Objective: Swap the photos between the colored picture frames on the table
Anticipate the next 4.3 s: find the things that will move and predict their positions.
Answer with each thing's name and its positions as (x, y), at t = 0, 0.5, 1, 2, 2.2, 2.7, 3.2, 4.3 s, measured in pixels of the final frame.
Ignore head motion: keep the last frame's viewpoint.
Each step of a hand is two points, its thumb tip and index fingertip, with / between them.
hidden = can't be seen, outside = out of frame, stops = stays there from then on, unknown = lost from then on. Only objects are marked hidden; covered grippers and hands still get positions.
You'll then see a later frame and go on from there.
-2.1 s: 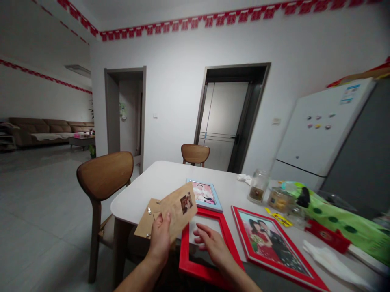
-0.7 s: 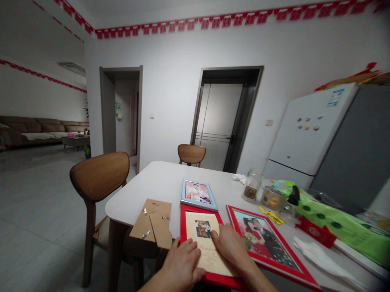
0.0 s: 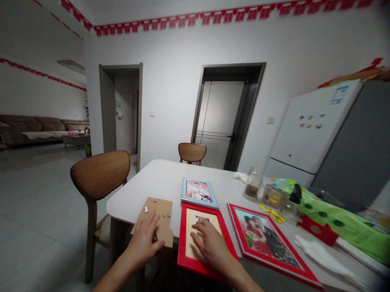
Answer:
cream printed insert sheet: (204, 232) (208, 239) hidden hidden hidden hidden hidden hidden
large brown backing board: (155, 221) (158, 214) (209, 238) (208, 236) (210, 241) (209, 241) (204, 234) (203, 238)
left hand: (162, 243)/(161, 218) (150, 235)/(155, 218) (205, 265)/(202, 236) (194, 278)/(194, 242) (196, 282)/(194, 244) (199, 279)/(194, 241) (200, 278)/(198, 245) (205, 287)/(203, 248)
right hand: (193, 233)/(191, 230) (168, 234)/(167, 217) (223, 257)/(216, 244) (207, 272)/(201, 256) (214, 240)/(211, 234) (213, 234)/(212, 236) (193, 234)/(188, 231) (200, 207)/(200, 213)

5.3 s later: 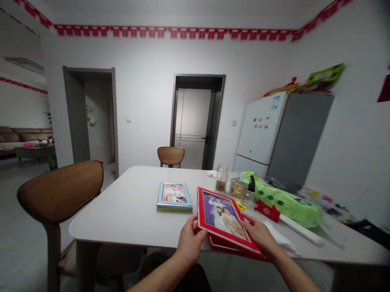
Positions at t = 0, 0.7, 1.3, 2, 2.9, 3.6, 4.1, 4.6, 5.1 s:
red picture frame: (224, 219) (225, 224) (231, 226) stops
light blue picture frame: (174, 194) (174, 194) (174, 202) (181, 211) (174, 234) (174, 236) stops
left hand: (207, 230)/(204, 216) (186, 231)/(180, 214) (168, 217)/(167, 218) (172, 236)/(176, 217) (186, 270)/(195, 259) (160, 273)/(164, 257) (161, 279)/(162, 264) (163, 279)/(161, 263) (163, 282)/(162, 258)
right hand: (239, 219)/(236, 212) (221, 211)/(219, 206) (172, 216)/(168, 211) (193, 214)/(194, 203) (192, 236)/(191, 233) (178, 233)/(177, 231) (158, 236)/(157, 237) (161, 234)/(159, 234) (174, 261)/(168, 261)

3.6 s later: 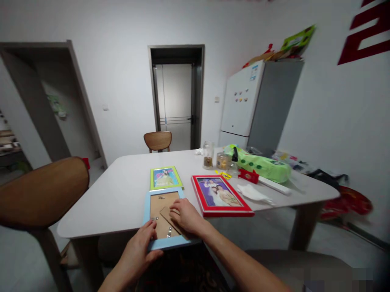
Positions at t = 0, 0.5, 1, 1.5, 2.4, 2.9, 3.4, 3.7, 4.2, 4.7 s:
light blue picture frame: (167, 216) (164, 217) (163, 219) (164, 218) (165, 219) (167, 224) (167, 224) (166, 220) (166, 220) (167, 214)
small brown backing board: (166, 214) (164, 215) (163, 216) (163, 217) (165, 217) (162, 210) (126, 219) (121, 221) (115, 221) (115, 221)
cream printed insert sheet: hidden hidden hidden hidden hidden hidden (169, 216) (169, 216) (168, 216) (153, 202)
left hand: (158, 250)/(159, 235) (158, 255)/(158, 242) (161, 254)/(158, 242) (161, 257)/(158, 237) (161, 255)/(159, 240) (159, 247)/(156, 220) (111, 231)/(114, 223) (108, 231)/(111, 219) (134, 236)/(140, 222) (164, 224)/(169, 201)
right hand: (171, 212)/(170, 210) (151, 219)/(151, 220) (154, 216)/(153, 217) (169, 236)/(164, 238) (167, 219)/(166, 211) (169, 211)/(165, 202) (178, 208)/(177, 200) (185, 212)/(184, 197) (185, 216)/(184, 200) (175, 202)/(181, 187)

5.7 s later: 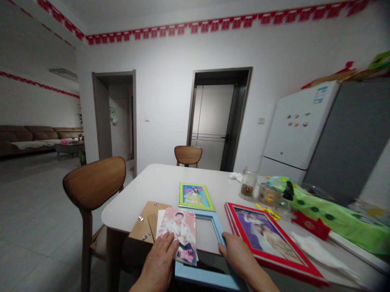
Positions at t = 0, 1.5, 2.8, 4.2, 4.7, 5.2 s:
small brown backing board: (151, 223) (151, 223) (152, 220) (202, 237) (204, 240) (202, 236)
cream printed insert sheet: (166, 230) (202, 236) (204, 240) hidden hidden hidden
left hand: (167, 262)/(180, 242) (187, 285)/(191, 250) (149, 237)/(152, 223) (199, 289)/(196, 249) outside/(198, 254) (196, 282)/(198, 264)
right hand: (222, 243)/(222, 242) (213, 223)/(208, 216) (161, 234)/(158, 228) (221, 255)/(215, 247) (220, 264)/(214, 259) (217, 256)/(211, 248)

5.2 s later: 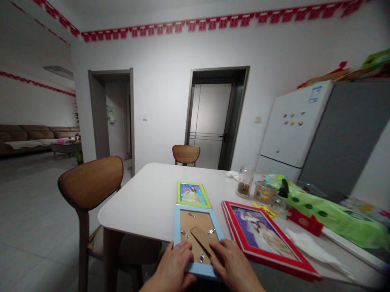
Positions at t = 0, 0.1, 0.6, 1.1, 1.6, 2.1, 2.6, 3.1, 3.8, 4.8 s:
left hand: (193, 281)/(195, 263) (192, 280)/(194, 261) (188, 276)/(191, 255) (186, 274)/(191, 250) (187, 275)/(190, 255) (187, 275)/(190, 255) (185, 276)/(187, 259) (184, 277)/(185, 263) (183, 274)/(185, 262) (184, 279)/(187, 261)
right hand: (214, 254)/(208, 247) (212, 254)/(208, 247) (201, 271)/(194, 257) (201, 263)/(196, 243) (203, 235)/(206, 235) (205, 231)/(206, 236) (181, 238)/(177, 243) (186, 239)/(175, 234) (192, 221)/(188, 218) (190, 212)/(191, 214)

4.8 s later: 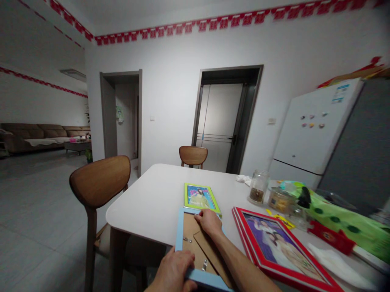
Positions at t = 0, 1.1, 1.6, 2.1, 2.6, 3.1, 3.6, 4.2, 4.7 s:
light blue picture frame: (204, 245) (200, 243) (209, 230) (226, 224) (278, 234) (278, 238) stops
small brown backing board: (203, 243) (200, 242) (209, 230) hidden hidden hidden hidden hidden hidden
pink wedding photo: hidden hidden hidden (230, 223) (278, 233) (276, 236) (281, 237) stops
lime green picture frame: (201, 199) (201, 199) (201, 199) (201, 199) (201, 199) (201, 199) (201, 202) (211, 203) (201, 230)
left hand: (192, 290)/(195, 269) (191, 285)/(194, 269) (196, 269)/(197, 258) (218, 235)/(201, 213) (263, 249)/(252, 225) (228, 237)/(219, 221) (203, 233)/(201, 212) (212, 225)/(210, 217) (188, 249)/(178, 225)
right hand: (197, 216)/(199, 219) (196, 213)/(197, 213) (222, 221)/(215, 221) unknown

